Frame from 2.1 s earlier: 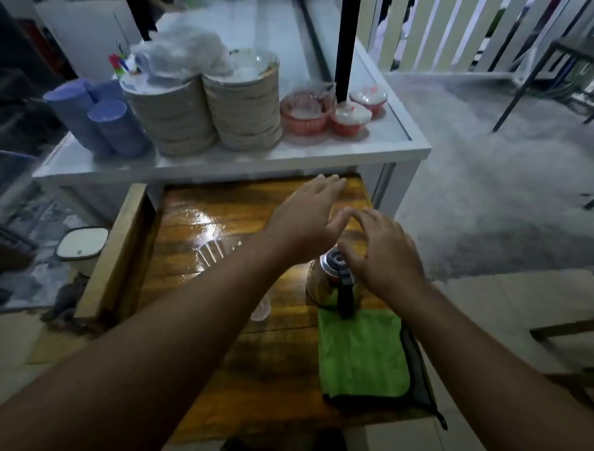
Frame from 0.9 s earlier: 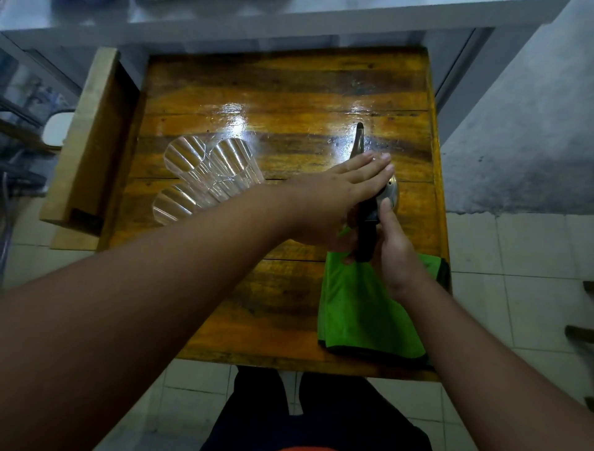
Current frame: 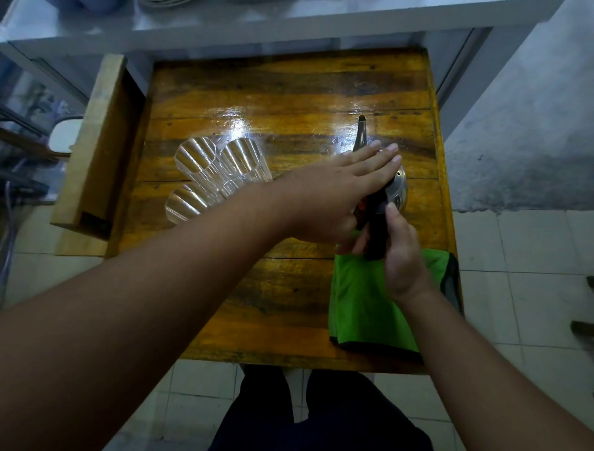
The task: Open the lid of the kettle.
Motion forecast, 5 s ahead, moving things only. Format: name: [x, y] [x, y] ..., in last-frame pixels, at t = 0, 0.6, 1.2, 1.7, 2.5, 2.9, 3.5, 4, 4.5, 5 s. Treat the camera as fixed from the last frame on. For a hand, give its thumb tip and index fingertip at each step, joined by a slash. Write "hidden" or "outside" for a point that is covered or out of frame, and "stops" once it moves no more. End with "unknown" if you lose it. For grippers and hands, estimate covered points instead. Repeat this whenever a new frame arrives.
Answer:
steel kettle with black handle: [379, 206] [356, 260] [223, 319] [190, 312] [173, 313] [159, 316] [155, 320] [148, 320] [155, 317] [158, 315]
left hand: [356, 213]/[397, 150] [315, 274]/[374, 186] [160, 354]/[214, 259] [106, 332]/[170, 250] [105, 335]/[158, 242] [84, 334]/[152, 239] [73, 336]/[145, 241] [71, 334]/[147, 239] [74, 331]/[151, 237] [74, 330]/[151, 236]
right hand: [388, 207]/[355, 250] [374, 274]/[332, 329] [188, 357]/[201, 406] [164, 331]/[162, 396] [149, 321]/[133, 403] [134, 322]/[116, 411] [126, 333]/[108, 415] [118, 336]/[99, 420] [128, 333]/[108, 412] [129, 336]/[113, 414]

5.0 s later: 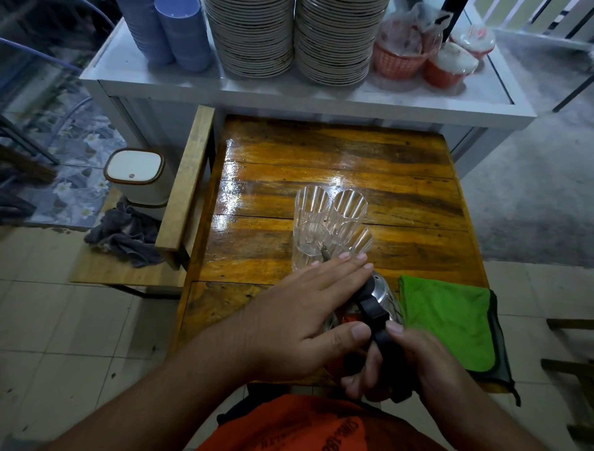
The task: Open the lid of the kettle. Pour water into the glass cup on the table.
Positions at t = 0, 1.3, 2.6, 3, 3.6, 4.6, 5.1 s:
steel kettle with black handle: [370, 321] [379, 306] [352, 278] [353, 274] [358, 278] [361, 284] [356, 284]
left hand: [365, 323]/[371, 260] [387, 325]/[386, 243] [359, 174]/[374, 198] unknown
right hand: [388, 330]/[370, 394] [394, 306]/[369, 371] [387, 248]/[359, 309] [382, 235]/[353, 294] [384, 228]/[353, 287] [385, 229]/[352, 290] [386, 241]/[355, 304]

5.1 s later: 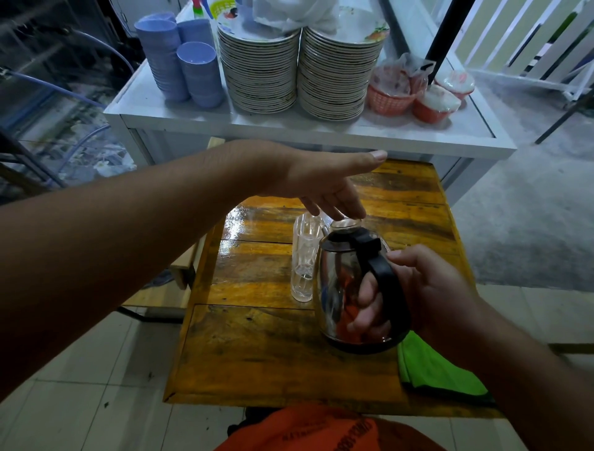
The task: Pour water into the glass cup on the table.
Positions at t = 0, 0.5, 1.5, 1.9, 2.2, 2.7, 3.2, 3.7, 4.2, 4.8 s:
steel kettle with black handle: [360, 290] [361, 283] [360, 259] [396, 282] [417, 320] [418, 341] [421, 339] [420, 336] stops
right hand: [385, 253]/[360, 307] [401, 259]/[370, 311] [409, 248]/[376, 297] [447, 276]/[414, 328] [462, 311]/[434, 366] [448, 327]/[428, 381] [446, 308]/[423, 368] [440, 289]/[417, 353] [436, 281]/[411, 344] [447, 280]/[412, 342]

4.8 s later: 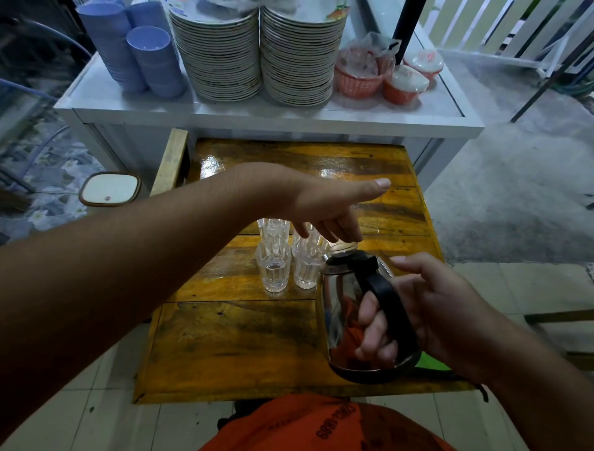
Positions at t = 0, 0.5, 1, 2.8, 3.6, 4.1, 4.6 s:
steel kettle with black handle: [366, 316] [366, 319] [362, 322] [369, 299] [354, 271] [356, 262] [353, 258]
left hand: [382, 179]/[362, 237] [382, 181]/[366, 243] [381, 184]/[361, 236] [400, 161]/[375, 228] [373, 138]/[360, 200] [368, 137]/[359, 190] [368, 137]/[357, 188]
right hand: [390, 262]/[357, 326] [392, 259]/[357, 329] [391, 270]/[355, 334] [413, 277]/[380, 336] [379, 233]/[353, 277] [374, 219]/[346, 251] [366, 212]/[339, 238]

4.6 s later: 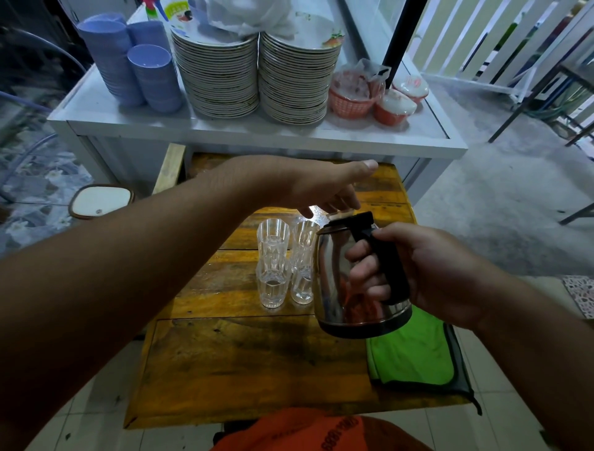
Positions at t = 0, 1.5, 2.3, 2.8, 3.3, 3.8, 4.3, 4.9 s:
steel kettle with black handle: [359, 276] [362, 270] [364, 266] [364, 261] [363, 254] [358, 251] [363, 248] [361, 241]
left hand: [372, 162]/[358, 208] [364, 160]/[357, 207] [359, 157]/[357, 204] [351, 152]/[355, 202] [347, 147]/[349, 194] [343, 148]/[344, 191] [345, 146]/[342, 187] [333, 144]/[335, 185]
right hand: [371, 232]/[346, 257] [365, 220]/[344, 238] [365, 213]/[345, 233] [362, 206]/[344, 229] [354, 196]/[337, 220] [350, 191]/[335, 216] [351, 187]/[340, 213] [348, 183]/[337, 207]

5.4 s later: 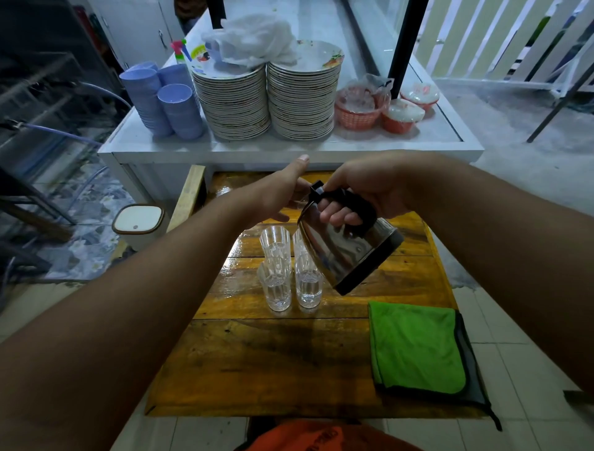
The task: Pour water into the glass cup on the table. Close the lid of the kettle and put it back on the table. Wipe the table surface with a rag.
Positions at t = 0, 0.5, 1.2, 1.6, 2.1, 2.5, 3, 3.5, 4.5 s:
steel kettle with black handle: [348, 241] [354, 238] [370, 247] [378, 257] [411, 263] [422, 266] [414, 263] stops
green rag with dark edge: [424, 352] [424, 352] [424, 352] [424, 352] [424, 352] [424, 352] [420, 347] [409, 357] [394, 344]
left hand: [307, 155]/[317, 191] [310, 158]/[317, 192] [333, 167]/[334, 198] [373, 181]/[366, 210] [428, 239]/[424, 224] [420, 274]/[440, 239] [355, 352]/[337, 313] [351, 349]/[337, 312] [335, 353]/[316, 318]
right hand: [322, 190]/[318, 212] [329, 191]/[329, 210] [368, 209]/[364, 230] [400, 229]/[395, 252] [424, 270]/[412, 269] [424, 284]/[417, 280] [397, 343]/[396, 321] [366, 358]/[372, 325] [350, 333]/[358, 305]

